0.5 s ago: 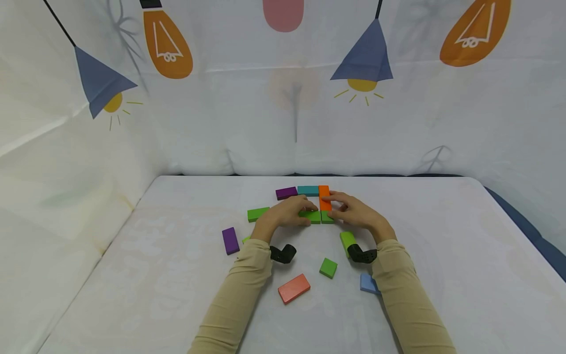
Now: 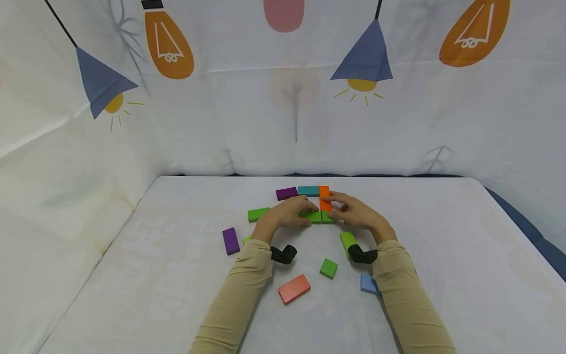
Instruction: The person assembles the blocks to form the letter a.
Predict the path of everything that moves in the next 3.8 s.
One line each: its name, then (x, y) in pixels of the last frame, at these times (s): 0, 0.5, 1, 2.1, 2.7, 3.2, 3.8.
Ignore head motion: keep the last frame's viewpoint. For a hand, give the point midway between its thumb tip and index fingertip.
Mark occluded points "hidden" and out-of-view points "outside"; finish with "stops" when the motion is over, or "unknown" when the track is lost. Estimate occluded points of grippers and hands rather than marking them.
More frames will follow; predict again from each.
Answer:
left hand: (316, 220) (318, 220) (318, 220) (317, 220) (309, 206) (274, 207) (268, 215)
right hand: (329, 208) (330, 208) (329, 208) (330, 208) (336, 203) (338, 216) (337, 217)

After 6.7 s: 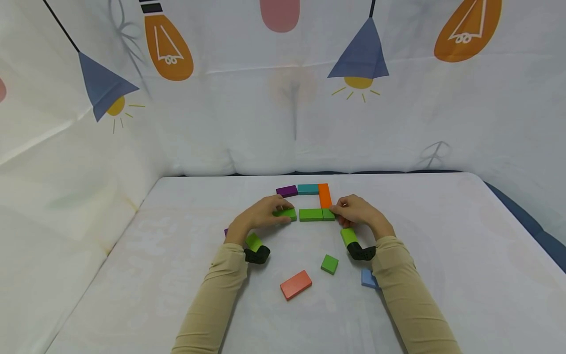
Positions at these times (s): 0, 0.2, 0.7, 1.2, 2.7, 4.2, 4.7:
left hand: (292, 217) (293, 217) (294, 218) (295, 218) (295, 218) (275, 213) (251, 230)
right hand: (337, 214) (337, 214) (337, 215) (337, 215) (337, 215) (331, 210) (319, 224)

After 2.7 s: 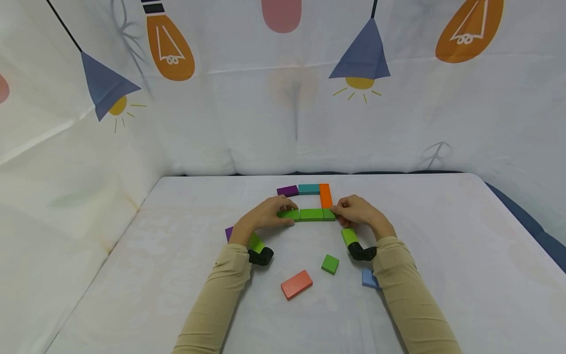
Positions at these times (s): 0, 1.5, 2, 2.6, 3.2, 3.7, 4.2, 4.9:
violet rectangular block: (229, 234) (229, 234) (229, 234) (229, 234) (232, 234) (231, 236) (233, 236) (249, 232)
lime green rectangular block: (256, 244) (256, 244) (256, 244) (256, 244) (256, 244) (257, 244) (258, 245) (277, 243)
left hand: (296, 218) (276, 213) (252, 230) (239, 235) (236, 238) (235, 239) (237, 240) (253, 235)
right hand: (338, 216) (331, 210) (320, 224) (275, 243) (258, 245) (257, 248) (258, 250) (275, 247)

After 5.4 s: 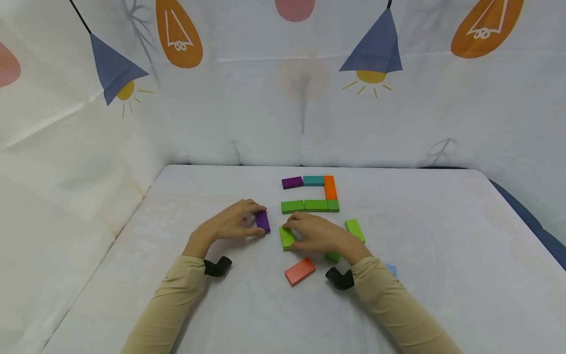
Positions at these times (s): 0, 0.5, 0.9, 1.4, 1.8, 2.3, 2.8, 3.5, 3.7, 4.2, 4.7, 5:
violet rectangular block: (263, 222) (269, 220) (273, 219) stops
left hand: (264, 223) (272, 223) stops

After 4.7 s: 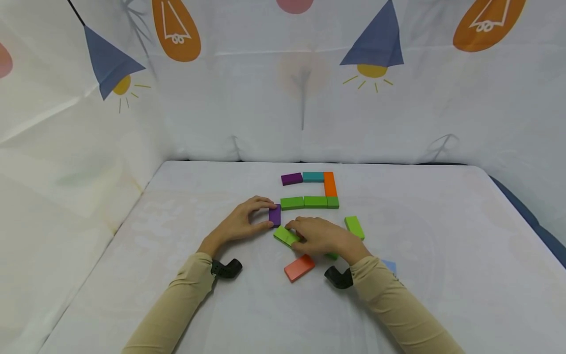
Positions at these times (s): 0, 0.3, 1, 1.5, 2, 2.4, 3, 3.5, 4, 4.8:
right hand: (290, 241) (289, 241) (289, 243) (289, 243) (289, 242) (290, 242) (298, 231) (334, 214) (354, 216) (354, 226)

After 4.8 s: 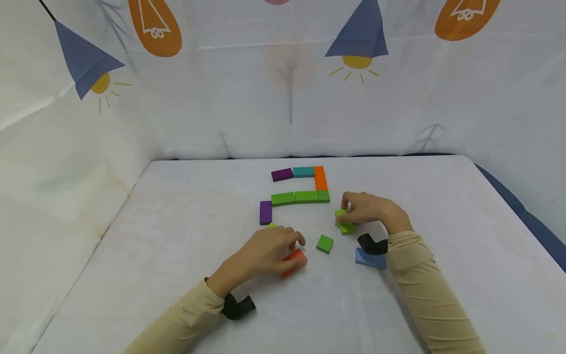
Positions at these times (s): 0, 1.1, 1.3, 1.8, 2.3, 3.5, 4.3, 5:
lime green rectangular block: (345, 221) (338, 219) (336, 219) (334, 218) (331, 216) (325, 217) stops
right hand: (344, 218) (339, 216) (338, 215) (335, 215) (333, 211) (328, 210) stops

